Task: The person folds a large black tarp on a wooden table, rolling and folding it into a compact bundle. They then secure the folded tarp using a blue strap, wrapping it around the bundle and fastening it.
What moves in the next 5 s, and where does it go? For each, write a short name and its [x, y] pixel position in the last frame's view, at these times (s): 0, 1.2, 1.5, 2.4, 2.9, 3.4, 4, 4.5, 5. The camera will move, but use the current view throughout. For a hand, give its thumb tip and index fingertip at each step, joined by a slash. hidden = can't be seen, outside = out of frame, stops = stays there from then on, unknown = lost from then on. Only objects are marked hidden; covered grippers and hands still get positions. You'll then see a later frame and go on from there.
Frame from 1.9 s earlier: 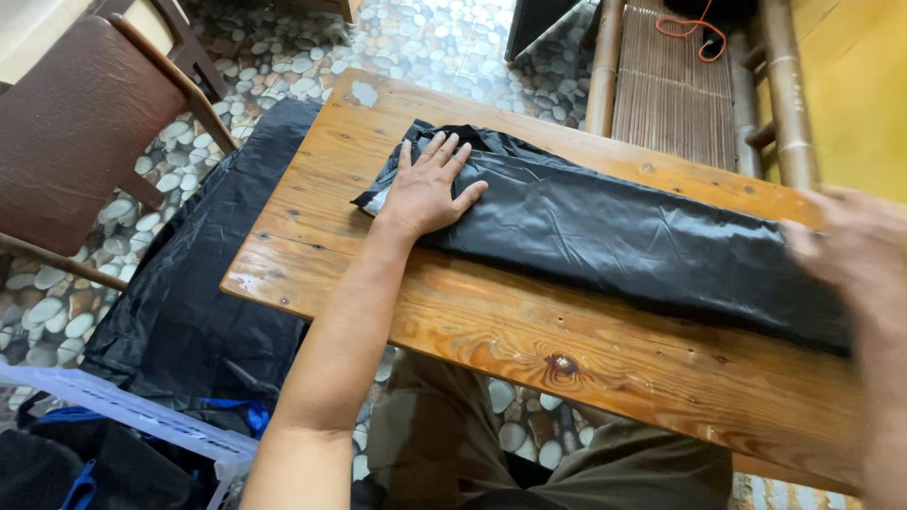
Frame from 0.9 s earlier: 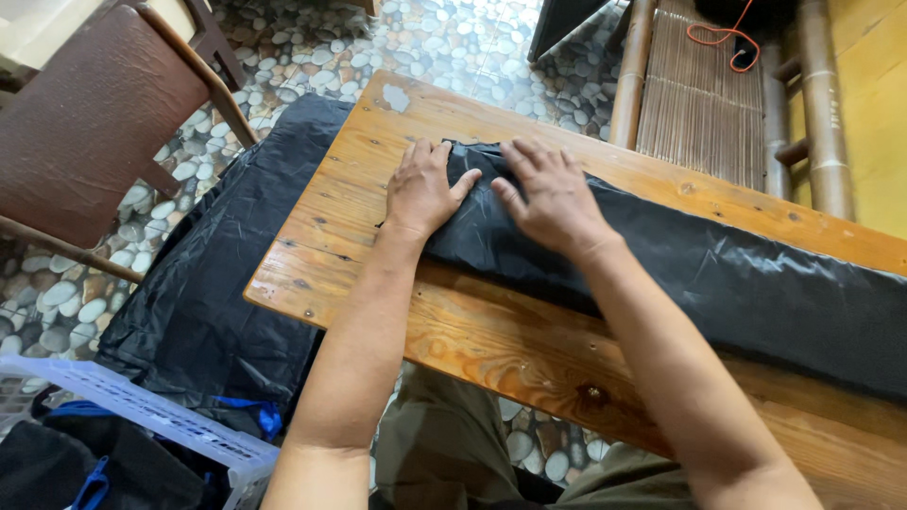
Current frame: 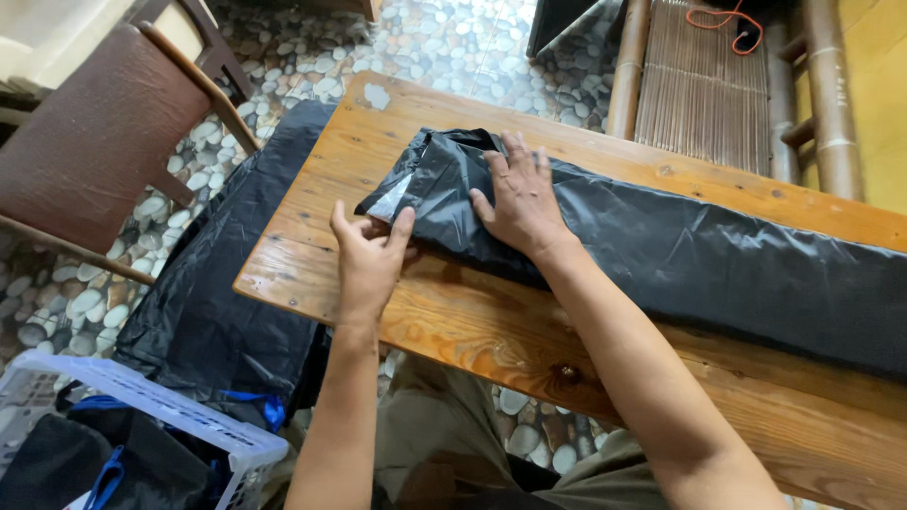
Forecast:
folded black tarp: [673, 262] [706, 262] [715, 264] [716, 266] [727, 272] [733, 272] [736, 271] [745, 271] [753, 275]
left hand: [411, 213]/[338, 206] [482, 214]/[455, 181] [488, 214]/[486, 191] [494, 243]/[514, 182] [499, 244]/[535, 202] [505, 248]/[533, 205] [495, 260]/[512, 214] [559, 231]/[564, 190] [558, 242]/[558, 206]
right hand: [473, 197]/[485, 154] [491, 208]/[504, 174] [492, 210]/[505, 175] [533, 183]/[533, 171] [530, 135]/[560, 122] [555, 153]/[568, 135] [563, 145]/[565, 136] [556, 163]/[564, 166] [576, 160]/[586, 135]

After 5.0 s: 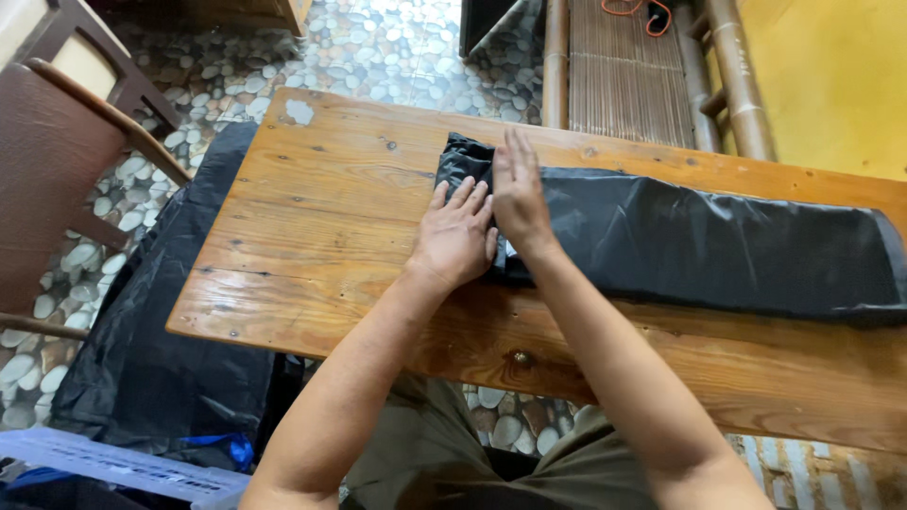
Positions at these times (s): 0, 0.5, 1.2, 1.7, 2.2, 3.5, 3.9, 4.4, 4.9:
folded black tarp: [673, 241] [673, 241] [693, 246] [694, 244] [705, 244] stops
left hand: [496, 234]/[493, 199] [461, 220]/[419, 201] [521, 226]/[493, 218] [506, 224]/[476, 201] [556, 263]/[547, 194] [599, 202]/[597, 169] [594, 206]/[591, 175] [608, 202]/[609, 176] [614, 172]/[599, 152]
right hand: [499, 153]/[506, 127] [497, 167]/[505, 145] [534, 153]/[525, 138] [543, 194]/[558, 167] [597, 176]/[582, 171] [607, 230]/[614, 197] [574, 237]/[596, 206] [604, 233]/[601, 209] [593, 239]/[609, 200]

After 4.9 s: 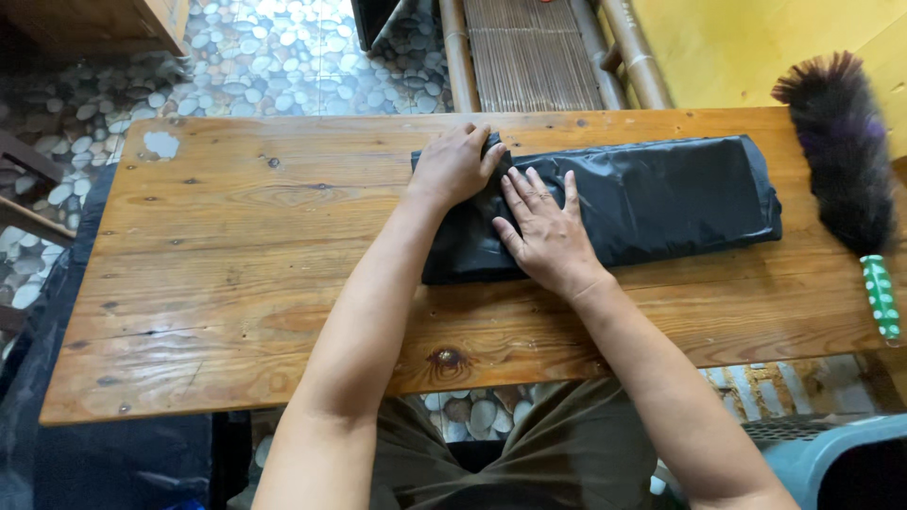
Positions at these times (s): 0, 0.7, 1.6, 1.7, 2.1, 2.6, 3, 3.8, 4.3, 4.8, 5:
folded black tarp: [598, 203] [603, 205] [600, 207] [599, 207] [599, 206] [597, 206] [598, 205] [593, 211] [586, 209] stops
left hand: [505, 150]/[490, 132] [518, 142]/[490, 152] [506, 131]/[485, 133] [511, 132]/[491, 139] [513, 139]/[480, 154] [506, 137]/[479, 146] [508, 146]/[489, 130] [512, 216]/[490, 178] [530, 222]/[509, 175] [524, 223]/[503, 177] [529, 228]/[504, 176]
right hand: [493, 222]/[502, 180] [494, 223]/[505, 179] [496, 222]/[508, 181] [497, 223]/[507, 182] [496, 223]/[508, 182] [492, 225]/[499, 216] [482, 242]/[498, 215] [540, 214]/[548, 181] [589, 197]/[603, 167] stops

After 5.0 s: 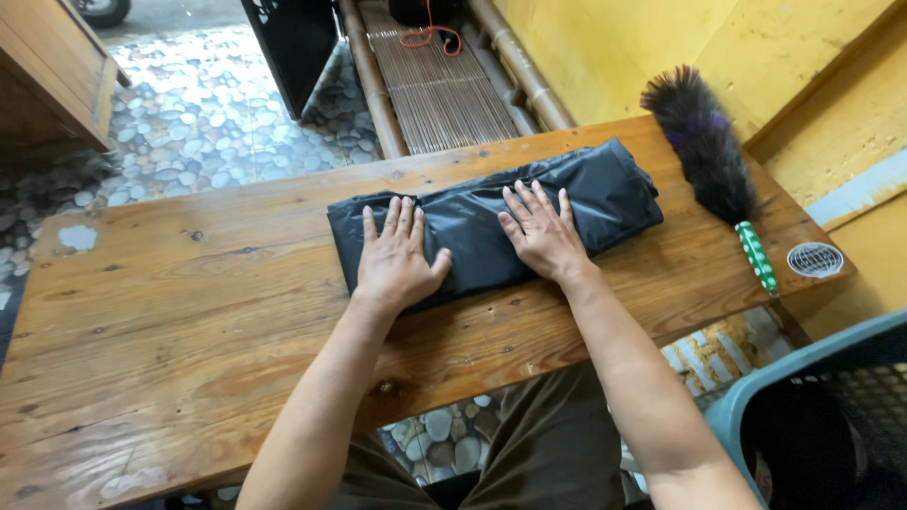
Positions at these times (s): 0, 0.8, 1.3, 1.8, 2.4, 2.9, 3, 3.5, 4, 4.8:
folded black tarp: [493, 229] [492, 229] [492, 231] [494, 230] [490, 226] [492, 224] [490, 220] [478, 222] [442, 232] [436, 232]
left hand: [448, 255]/[419, 213] [459, 259]/[420, 215] [462, 261]/[424, 215] [464, 261]/[450, 220] [460, 258]/[445, 217] [456, 256]/[442, 217] [456, 256]/[442, 215] [453, 258]/[446, 220] [450, 263]/[442, 223] [440, 258]/[396, 187]
right hand: [499, 217]/[505, 193] [482, 225]/[480, 201] [550, 195]/[570, 174] [587, 171]/[592, 152] [620, 217]/[625, 222] [567, 207]/[585, 206] [553, 209]/[571, 207] [555, 217]/[566, 197] [485, 276]/[460, 219] [486, 282]/[442, 228]

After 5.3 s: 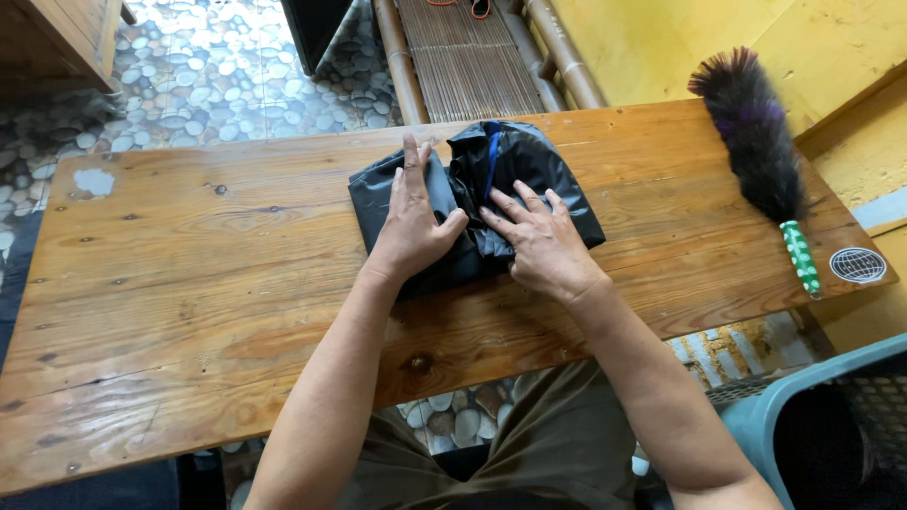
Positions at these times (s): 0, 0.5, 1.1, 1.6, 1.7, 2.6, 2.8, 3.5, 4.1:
left hand: [464, 216]/[412, 131] [463, 215]/[408, 131] [472, 211]/[436, 146] [446, 208]/[450, 190] [451, 211]/[453, 195] [449, 215]/[433, 168] [446, 212]/[428, 162] [464, 227]/[452, 185] [455, 220]/[445, 181]
right hand: [519, 262]/[483, 212] [514, 254]/[471, 214] [503, 248]/[467, 218] [505, 267]/[468, 204] [502, 268]/[469, 197] [468, 200]/[449, 171] [472, 211]/[448, 193] [466, 200]/[456, 153] [459, 183]/[451, 145]

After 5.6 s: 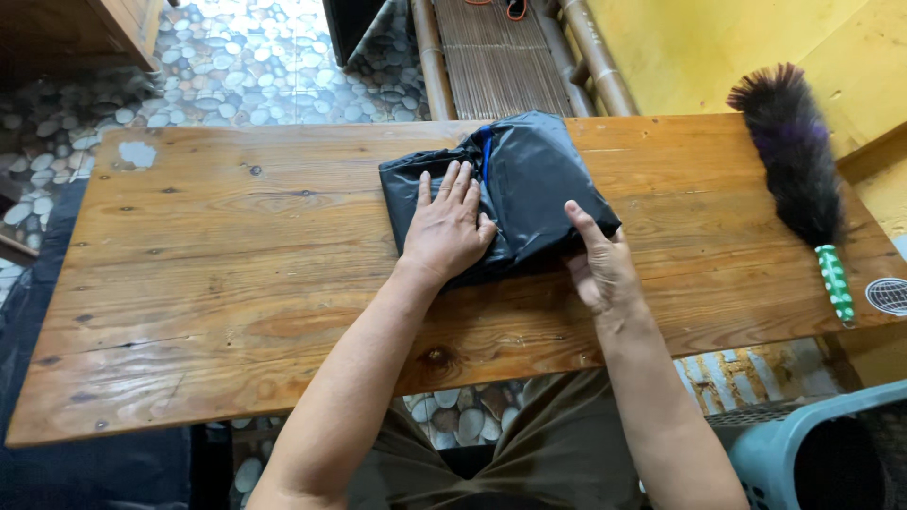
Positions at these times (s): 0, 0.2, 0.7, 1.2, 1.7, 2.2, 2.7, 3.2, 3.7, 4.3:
folded black tarp: [503, 201] [500, 193] [456, 195] [442, 203] [440, 206] [458, 197] [466, 203] [456, 221] [456, 230] [453, 234]
left hand: [487, 222]/[476, 184] [488, 223]/[472, 185] [473, 211]/[466, 198] [396, 144]/[394, 156] [439, 150]/[404, 170] [448, 156]/[411, 167] [453, 186]/[414, 184] [455, 221]/[407, 217] [461, 231]/[410, 219] [469, 245]/[420, 228]
right hand: [563, 200]/[579, 200] [531, 207]/[564, 188] [474, 257]/[490, 188] [481, 271]/[435, 224] [477, 278]/[430, 232] [476, 270]/[494, 243] [492, 259]/[584, 170] [473, 244]/[484, 203] [467, 247]/[457, 195] [472, 229]/[474, 223]

